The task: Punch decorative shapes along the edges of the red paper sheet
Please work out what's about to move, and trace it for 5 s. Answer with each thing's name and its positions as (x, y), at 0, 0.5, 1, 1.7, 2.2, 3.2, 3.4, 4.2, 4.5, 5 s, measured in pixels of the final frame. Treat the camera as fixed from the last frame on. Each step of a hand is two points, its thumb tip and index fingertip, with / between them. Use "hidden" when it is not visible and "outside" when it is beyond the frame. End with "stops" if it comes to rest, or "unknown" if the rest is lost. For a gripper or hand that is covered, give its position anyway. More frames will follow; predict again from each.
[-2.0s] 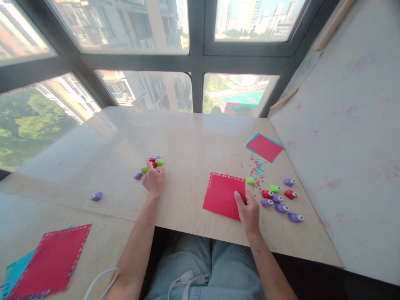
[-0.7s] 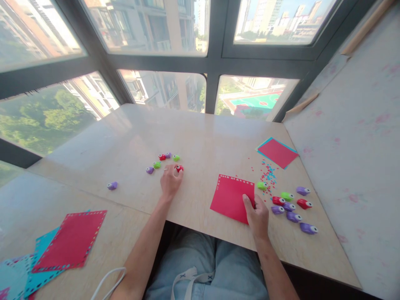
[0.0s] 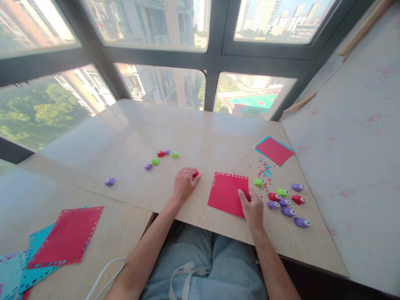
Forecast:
red paper sheet with punched edges: (228, 194) (226, 187) (225, 180) (226, 178) (227, 177) (225, 179) stops
red craft punch: (196, 174) (205, 178) (202, 176) (204, 176) (205, 176) stops
left hand: (199, 176)/(198, 172) (206, 180)/(210, 171) (204, 178)/(207, 173) (204, 179)/(207, 174) (205, 180)/(208, 174) (207, 179)/(211, 174) (208, 179)/(210, 174) (204, 176)/(205, 175) stops
right hand: (240, 190)/(243, 198) (236, 181)/(235, 185) (235, 174)/(234, 176) (236, 173)/(234, 176) (236, 173)/(234, 176) (233, 175)/(231, 178) stops

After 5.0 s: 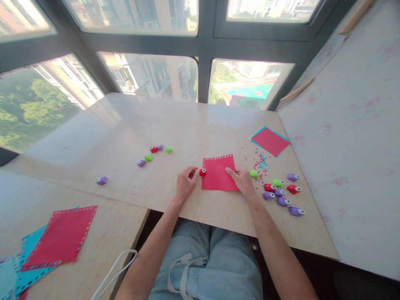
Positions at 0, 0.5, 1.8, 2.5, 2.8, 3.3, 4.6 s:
left hand: (199, 172)/(199, 170) (199, 171)/(199, 170) (207, 168)/(198, 173) stops

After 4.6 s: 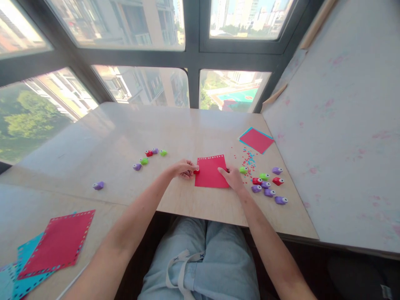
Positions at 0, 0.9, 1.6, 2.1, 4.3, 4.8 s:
red craft punch: (196, 170) (193, 169) (187, 169) (189, 175) (254, 182) (251, 181)
left hand: (201, 169)/(195, 170) (193, 173)/(196, 168) (189, 172)/(187, 168) (191, 178)/(189, 174) (248, 183)/(248, 184) (247, 183)/(246, 182)

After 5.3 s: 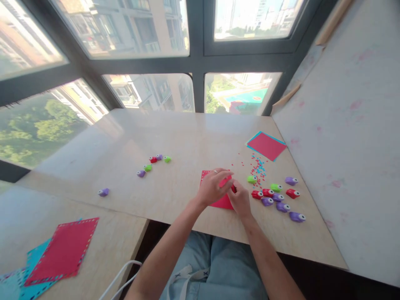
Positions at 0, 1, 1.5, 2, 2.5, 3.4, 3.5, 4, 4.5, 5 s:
green craft punch: (168, 159) (174, 160) (177, 162) (172, 162) (172, 163) (176, 166) (177, 166) (179, 169) (187, 174) (191, 176)
left hand: (231, 180)/(234, 176) (173, 164)/(171, 159) (177, 166)/(176, 159) (172, 165)/(171, 159) (172, 166)/(170, 161) (178, 168)/(175, 165) (178, 168)/(175, 166) (182, 172)/(178, 170) (189, 180)/(185, 177) (191, 180)/(192, 171)

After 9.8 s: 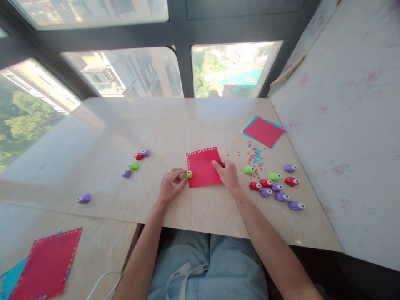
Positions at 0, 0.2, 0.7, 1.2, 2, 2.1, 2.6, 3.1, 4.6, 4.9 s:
left hand: (187, 178)/(188, 173) (187, 177)/(187, 172) (186, 177)/(187, 172) (185, 177)/(187, 172) (187, 177)/(187, 172) (186, 176)/(185, 170) (181, 166)/(176, 177) (190, 168)/(180, 175) (192, 172)/(182, 175) (192, 172)/(182, 175)

